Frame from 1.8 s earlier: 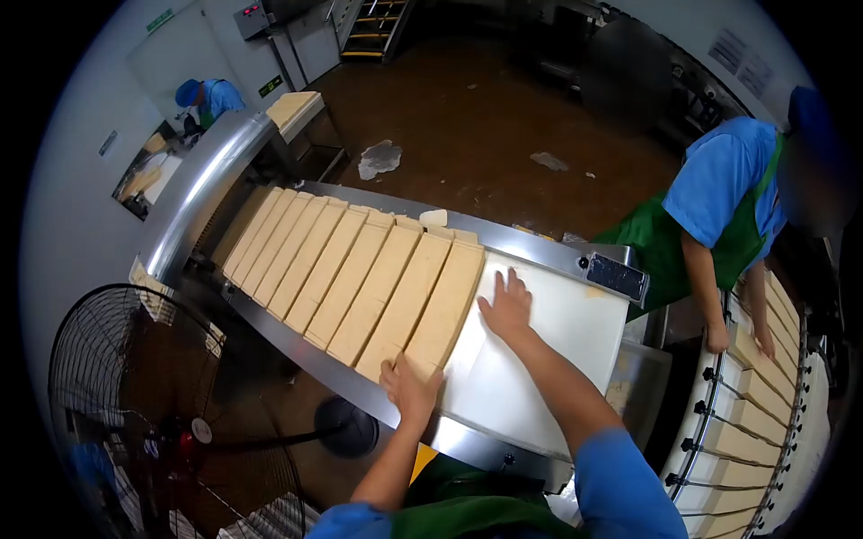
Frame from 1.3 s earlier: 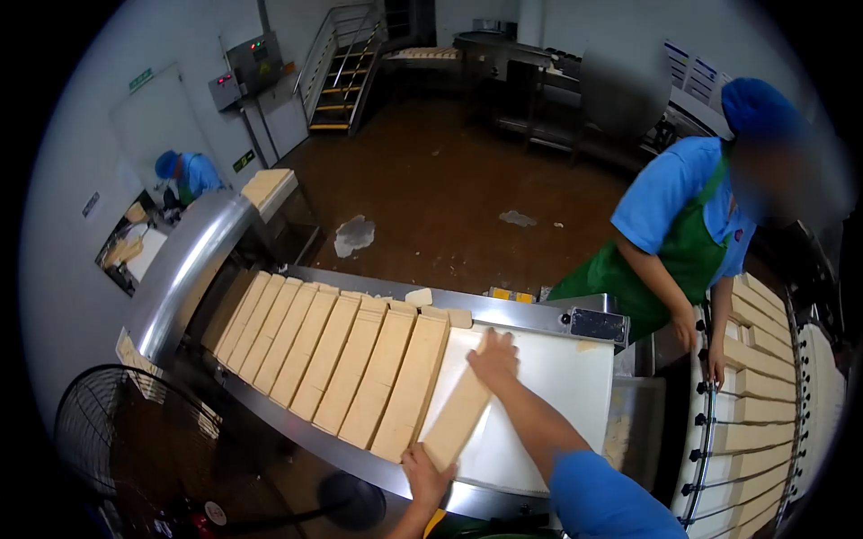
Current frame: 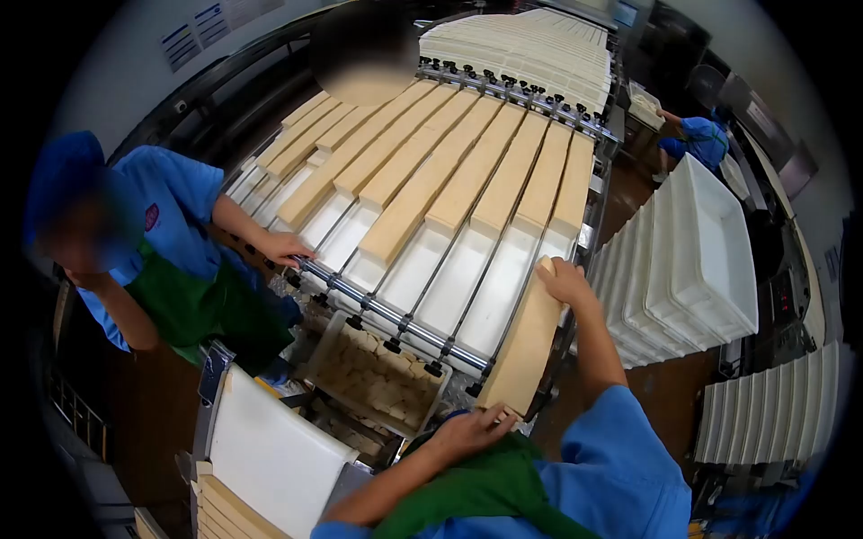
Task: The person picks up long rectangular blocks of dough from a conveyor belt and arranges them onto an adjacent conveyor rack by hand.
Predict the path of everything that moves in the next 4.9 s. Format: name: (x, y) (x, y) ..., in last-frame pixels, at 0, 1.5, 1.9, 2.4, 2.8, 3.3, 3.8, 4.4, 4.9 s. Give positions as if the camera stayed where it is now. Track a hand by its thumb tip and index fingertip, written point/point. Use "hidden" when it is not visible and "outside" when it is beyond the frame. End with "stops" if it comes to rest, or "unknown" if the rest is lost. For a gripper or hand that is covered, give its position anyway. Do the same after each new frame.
long beige dough block: (527, 344) hidden hidden (573, 229) stops
long beige dough block: (243, 509) (254, 507) (255, 513) (259, 482) (292, 421) (481, 318) (504, 275) (503, 248) (503, 248)
long beige dough block: (250, 534) (250, 534) (250, 534) (250, 534) (250, 534) (250, 534) (250, 534) (250, 534) (253, 509)
left hand: (488, 427)/(513, 416) (302, 538)/outside (301, 536)/outside (306, 521)/(283, 522) (322, 471)/(284, 462) (469, 414)/(454, 378) (441, 359)/(440, 330) (301, 467)/(281, 467) outside
right hand: (536, 271)/(551, 264) (262, 467)/(244, 449) (209, 494)/(196, 472) (228, 437)/(224, 405) (297, 366)/(322, 336) (502, 254)/(522, 248) (499, 234)/(528, 218) (419, 265)/(419, 250) (258, 465)/(249, 460)

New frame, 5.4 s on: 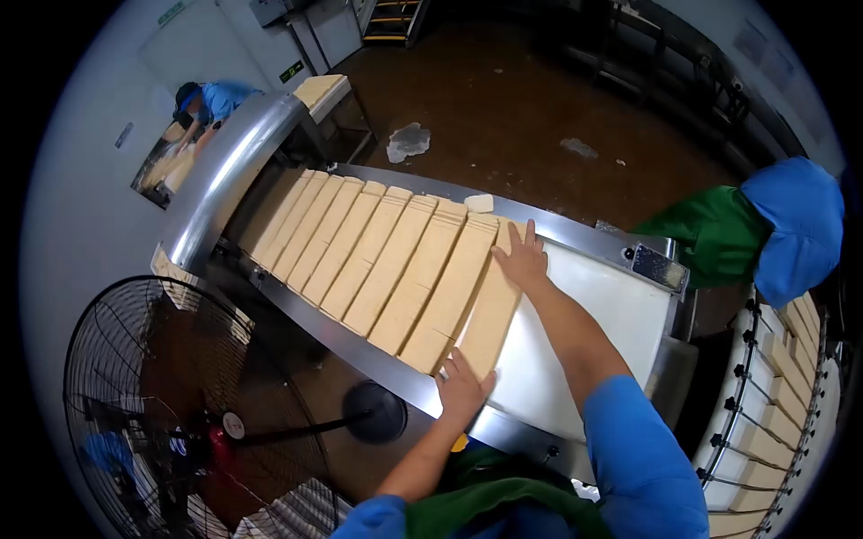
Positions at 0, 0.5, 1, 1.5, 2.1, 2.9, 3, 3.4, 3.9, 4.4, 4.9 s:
long beige dough block: (488, 307) (562, 337) (702, 454) (726, 501) (718, 496) hidden hidden hidden hidden hidden (738, 498)
long beige dough block: (418, 276) (418, 276) (418, 276) (418, 276) (418, 276) (469, 298) (472, 296) (473, 288) (490, 305) (658, 393) (757, 471)
left hand: (495, 375)/(451, 350) (533, 394)/(507, 365) (671, 464)/(696, 434) (705, 505)/(723, 492) (695, 467)/(712, 450) (455, 368)/(416, 353) (457, 363)/(417, 344) (471, 355)/(432, 336) (478, 366)/(443, 338) (578, 420)/(575, 382) (709, 464)/(733, 437)
right hand: (495, 252)/(515, 228) (591, 294)/(624, 278) (735, 463)/(740, 473) (740, 492)/(743, 499) (734, 484)/(743, 489) (619, 402)/(615, 393) (586, 383)/(587, 369) (493, 270)/(512, 241) (503, 257)/(531, 234) (669, 358)/(693, 366) (750, 460)/(747, 471)

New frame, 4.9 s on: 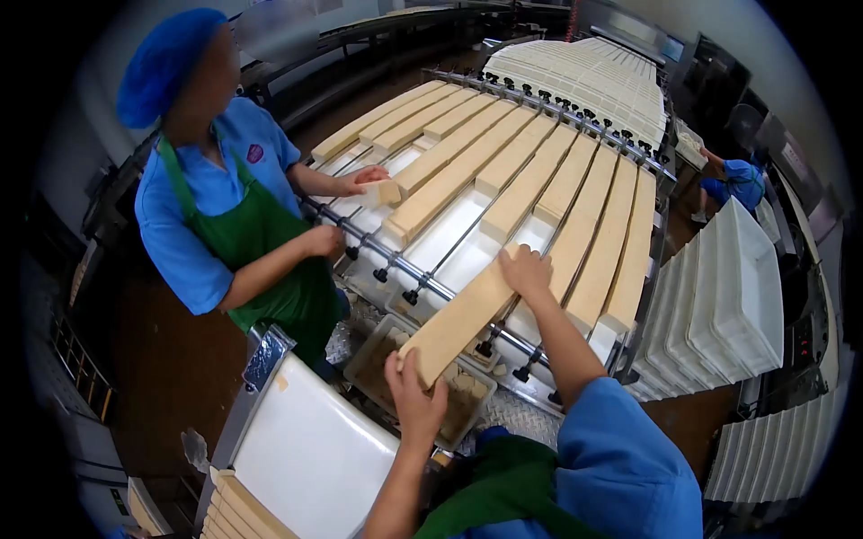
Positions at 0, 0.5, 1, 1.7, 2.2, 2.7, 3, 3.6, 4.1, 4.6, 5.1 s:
long beige dough block: (462, 317) (524, 232) (502, 266) (502, 266) (502, 266) (502, 266) (502, 266) (502, 266) hidden hidden hidden
long beige dough block: (254, 509) (254, 509) (254, 509) (279, 505) (289, 505) (348, 439) (390, 343) (449, 221) (467, 202) stops
small dough end slice: hidden hidden hidden hidden hidden hidden hidden hidden (412, 266) (405, 377) hidden
left hand: (438, 379)/(406, 350) (474, 322)/(467, 291) (352, 461)/(325, 460) outside outside (364, 490)/(330, 490) (379, 416)/(339, 396) (420, 269)/(412, 247) (416, 280)/(407, 263) (405, 395)/(382, 382) (325, 528)/outside
right hand: (501, 255)/(525, 246) (477, 297)/(479, 266) (480, 306)/(477, 276) (262, 489)/(245, 465) (239, 490)/(230, 466) (318, 392)/(332, 355) (401, 285)/(427, 258) (469, 199)/(481, 185) (514, 198)/(540, 187) (494, 218)/(511, 195) (358, 393)/(344, 368)

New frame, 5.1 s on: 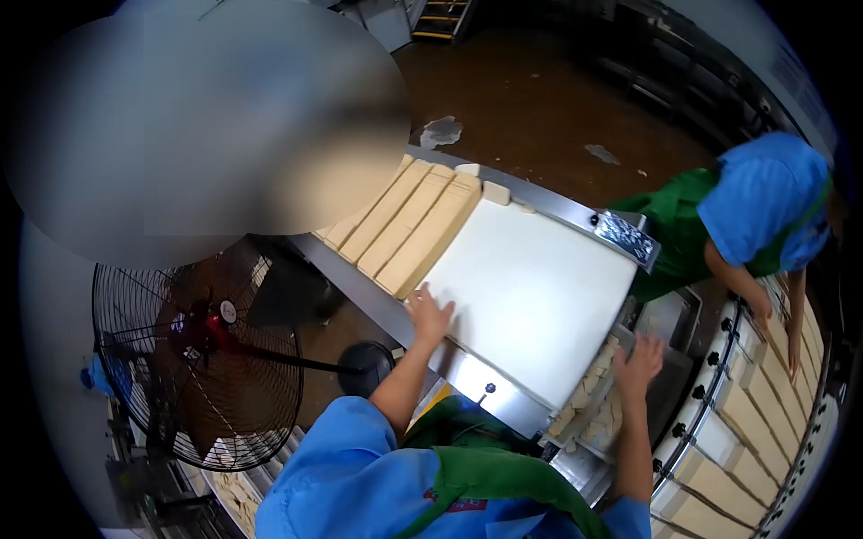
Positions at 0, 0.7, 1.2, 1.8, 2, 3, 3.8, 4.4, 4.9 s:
long beige dough block: (431, 236) (444, 235) (471, 260) (638, 381) (687, 409) (726, 444) (752, 426) stops
left hand: (449, 305)/(425, 284) (420, 282)/(390, 260) (432, 298)/(412, 270) (581, 386)/(595, 346) (652, 410)/(676, 374) (632, 418)/(657, 391) (565, 427)/(583, 419) (564, 427)/(582, 422) (561, 429)/(575, 423)
right hand: (619, 350)/(640, 333) (456, 199)/(477, 183) (485, 213)/(515, 199) (693, 381)/(713, 401) (737, 431)/(736, 449) (705, 417)/(725, 429) (709, 407)/(722, 409) (721, 396)/(741, 404) (684, 406)/(708, 396)

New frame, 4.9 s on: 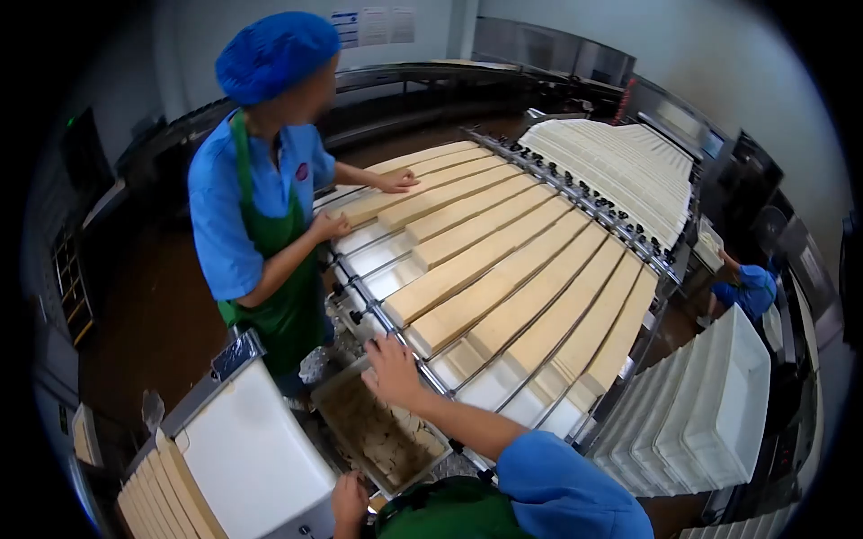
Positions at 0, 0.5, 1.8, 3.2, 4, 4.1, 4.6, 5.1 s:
long beige dough block: hidden hidden (178, 509) (172, 497) (211, 472) (227, 465) (418, 449) (548, 450)
left hand: (361, 487)/(359, 473) (367, 486)/(369, 476) (360, 487)/(359, 480) (220, 530)/(202, 537) (252, 524)/(229, 513) (267, 518)/(242, 505) (379, 493)/(370, 476) (483, 522)/(508, 519)
right hand: (368, 373)/(371, 342) (387, 383)/(385, 382) (390, 376)/(402, 377) (190, 472)/(182, 452) (212, 427)/(221, 398) (231, 421)/(244, 389) (494, 391)/(522, 390) (579, 388)/(585, 389)

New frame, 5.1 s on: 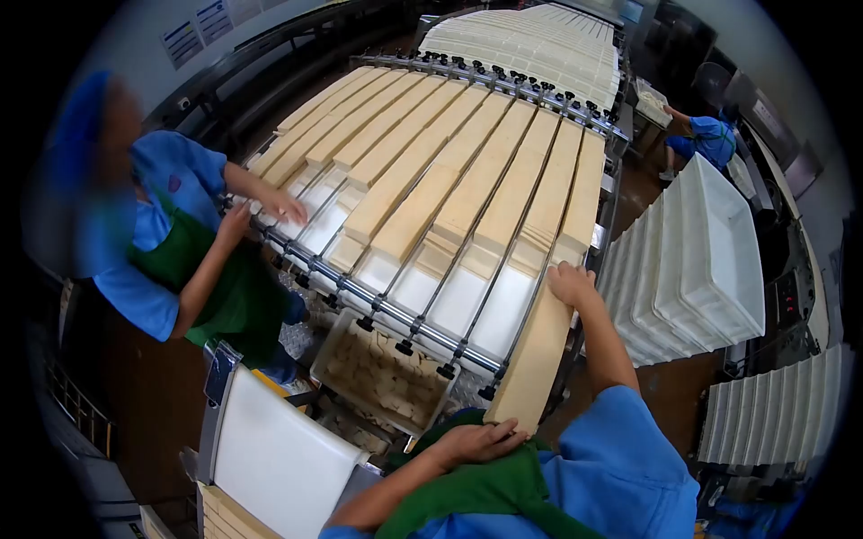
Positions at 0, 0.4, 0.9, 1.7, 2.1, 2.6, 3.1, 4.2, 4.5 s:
long beige dough block: (538, 350) (545, 326) (552, 304) (567, 263) stops
long beige dough block: outside outside outside outside outside (265, 502) (274, 504) (394, 377) (496, 347)
left hand: (502, 445)/(524, 435) (513, 414)/(540, 398) (521, 382)/(537, 373) (355, 431)/(347, 423) (299, 514)/(294, 510) outside outside (355, 463)/(319, 444) (463, 445)/(440, 406)
right hand: (552, 272)/(561, 270) (565, 257)/(569, 245) (544, 291)/(552, 270) (486, 366)/(470, 363) (359, 435)/(361, 440) (271, 511)/(259, 503) (216, 512)/(201, 494) (398, 326)/(425, 296) (511, 271)/(523, 267)

